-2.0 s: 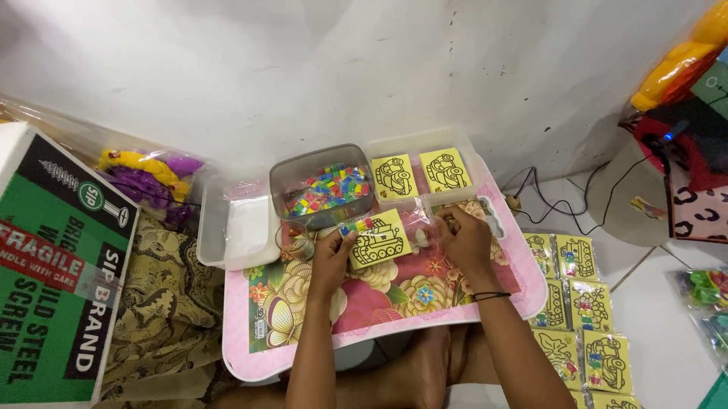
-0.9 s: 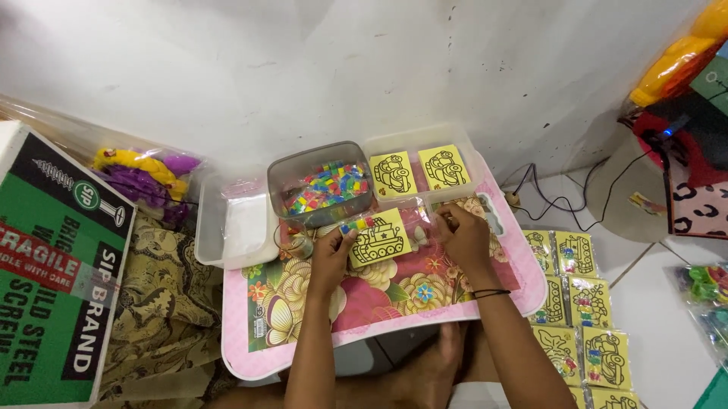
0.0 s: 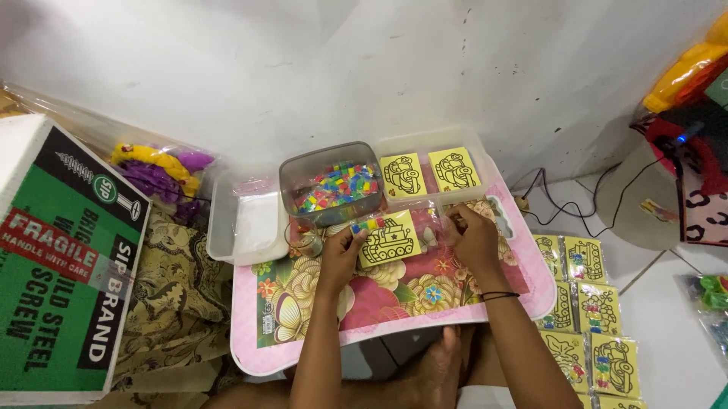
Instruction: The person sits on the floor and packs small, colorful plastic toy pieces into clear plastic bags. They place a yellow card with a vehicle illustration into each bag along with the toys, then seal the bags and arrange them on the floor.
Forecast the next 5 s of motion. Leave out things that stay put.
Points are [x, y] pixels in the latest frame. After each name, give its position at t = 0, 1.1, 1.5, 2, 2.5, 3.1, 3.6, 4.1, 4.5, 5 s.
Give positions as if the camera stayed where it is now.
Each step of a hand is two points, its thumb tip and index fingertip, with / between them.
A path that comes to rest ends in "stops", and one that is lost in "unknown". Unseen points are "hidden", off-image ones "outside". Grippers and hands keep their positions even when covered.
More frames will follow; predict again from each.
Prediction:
clear bag with yellow tank card and colorful pieces: [387, 240] [385, 238] [384, 237] [385, 237] [384, 237] [382, 236] [382, 237] [382, 240] [381, 236] [374, 232]
left hand: [362, 234]/[371, 235] [360, 233]/[370, 234] [358, 232]/[368, 231] [360, 232]/[370, 233] [359, 231]/[369, 232] [357, 232]/[367, 233] [357, 232]/[366, 234] [361, 231]/[368, 242] [369, 245]/[368, 226] [364, 242]/[361, 219]
right hand: [448, 226]/[446, 220] [445, 224]/[444, 215] [436, 235]/[436, 214] [449, 211]/[452, 209] [449, 211]/[451, 209] [445, 211]/[457, 201] [411, 232]/[414, 220] [405, 237]/[405, 230] [397, 243]/[397, 237] [394, 231]/[394, 226]

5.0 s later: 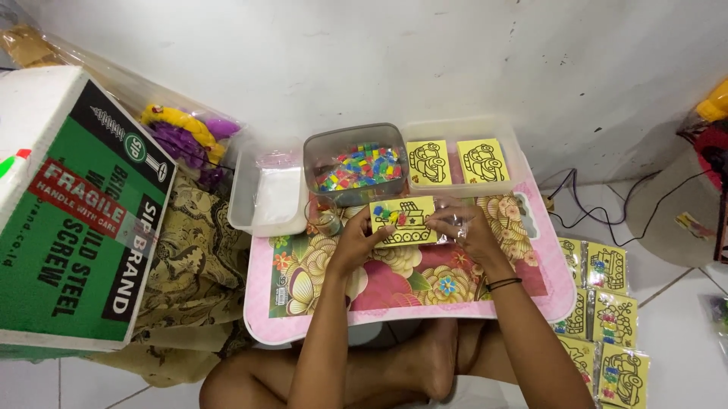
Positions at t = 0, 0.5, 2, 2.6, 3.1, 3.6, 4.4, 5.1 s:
right hand: [427, 223]/[427, 217] [427, 222]/[426, 218] [431, 222]/[438, 244] [436, 217]/[411, 220] [444, 211]/[413, 211] [455, 206]/[424, 205] [448, 215]/[432, 204] [487, 194]/[436, 192]

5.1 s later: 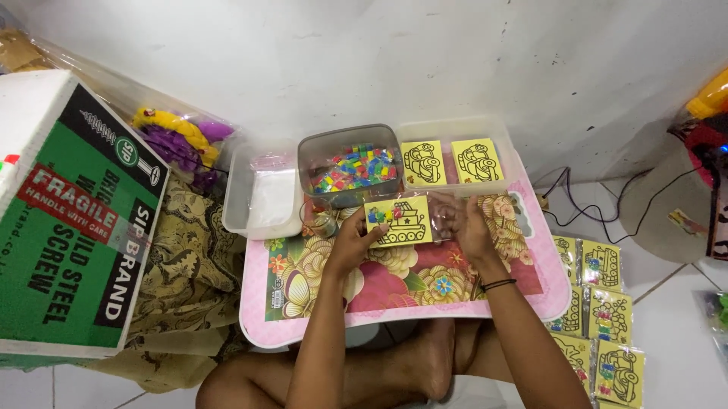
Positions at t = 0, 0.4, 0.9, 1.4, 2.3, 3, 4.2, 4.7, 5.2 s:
clear bag with yellow tank card and colorful pieces: [399, 222] [400, 221] [396, 217] [421, 215] [419, 231] [416, 234] [416, 238] [416, 238] [417, 244]
left hand: [385, 228]/[383, 203] [389, 226]/[384, 201] [388, 222]/[380, 201] [417, 230]/[405, 221] [401, 229]/[401, 214] [399, 227]/[400, 218] [396, 221]/[400, 222] [388, 220]/[392, 207] [391, 219]/[393, 223]
right hand: [481, 193]/[431, 192] [485, 196]/[437, 190] [491, 198]/[452, 216] [436, 221]/[443, 227] [431, 226]/[440, 234] [434, 224]/[434, 227] [436, 224]/[440, 191] [436, 223]/[434, 198] [437, 221]/[436, 217]

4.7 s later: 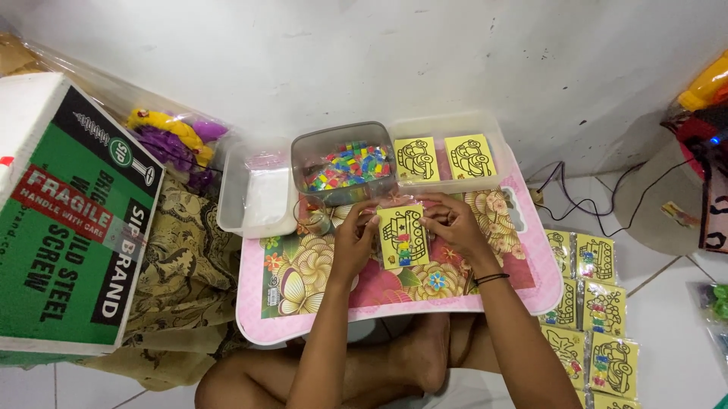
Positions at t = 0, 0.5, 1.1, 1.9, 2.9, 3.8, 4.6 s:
left hand: [374, 218]/[378, 205] [376, 216]/[379, 220] [372, 216]/[379, 217] [375, 218]/[380, 224] [387, 224]/[387, 222] [400, 230]/[400, 224] [400, 229]/[387, 212]
right hand: [423, 220]/[421, 195] [424, 218]/[423, 213] [424, 213]/[421, 213] [427, 214]/[420, 211] [422, 216]/[421, 212] [400, 244]/[407, 230] [417, 227]/[413, 205]

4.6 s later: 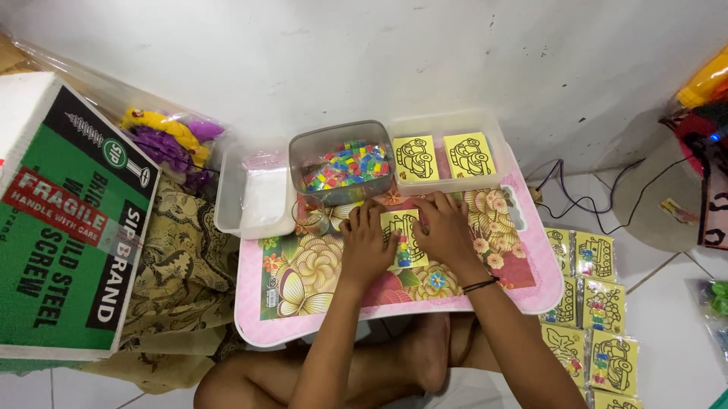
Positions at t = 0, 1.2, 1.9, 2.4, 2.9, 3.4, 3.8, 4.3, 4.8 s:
clear bag with yellow tank card and colorful pieces: [404, 237] [448, 227] [655, 322] [654, 364] [617, 402] [612, 408] [608, 401] [604, 397] [605, 395]
left hand: [399, 229]/[385, 212] [376, 223]/[378, 207] [387, 226]/[389, 216] stops
right hand: [416, 226]/[412, 204] [466, 208]/[470, 206] [691, 323]/[692, 321] [680, 361]/[682, 359] [641, 394]/[644, 391] [636, 400]/[643, 401] [588, 406]/[619, 389] stops

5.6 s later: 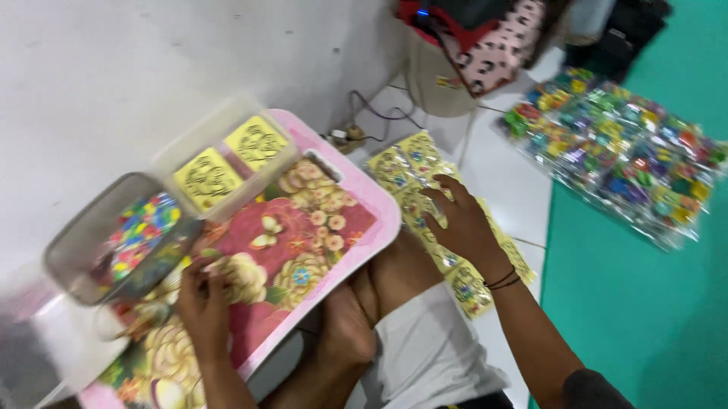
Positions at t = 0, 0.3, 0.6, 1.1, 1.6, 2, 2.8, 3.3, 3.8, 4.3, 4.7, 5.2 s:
empty clear plastic bag: hidden hidden hidden hidden hidden hidden [73, 325] [140, 299] [256, 276] [240, 255] [244, 251] [237, 249]
left hand: [216, 273]/[212, 261] [188, 284]/[186, 271] [203, 279]/[199, 267] [210, 276]/[206, 265] [33, 320]/[16, 308] [84, 328]/[75, 324] [62, 322]/[53, 314] [98, 283]/[137, 273] [231, 282]/[240, 280] [213, 273]/[199, 249] [205, 275]/[223, 247] [220, 268]/[227, 265]
right hand: [427, 217]/[424, 193] [248, 251]/[239, 242] [215, 259]/[229, 253] [228, 250]/[237, 249] [236, 242]/[243, 241] [228, 241]/[237, 243] [237, 238]/[239, 242] [234, 211]/[247, 233] [253, 236]/[241, 247] [251, 224]/[248, 207] [251, 208]/[250, 203] [245, 216]/[247, 213]

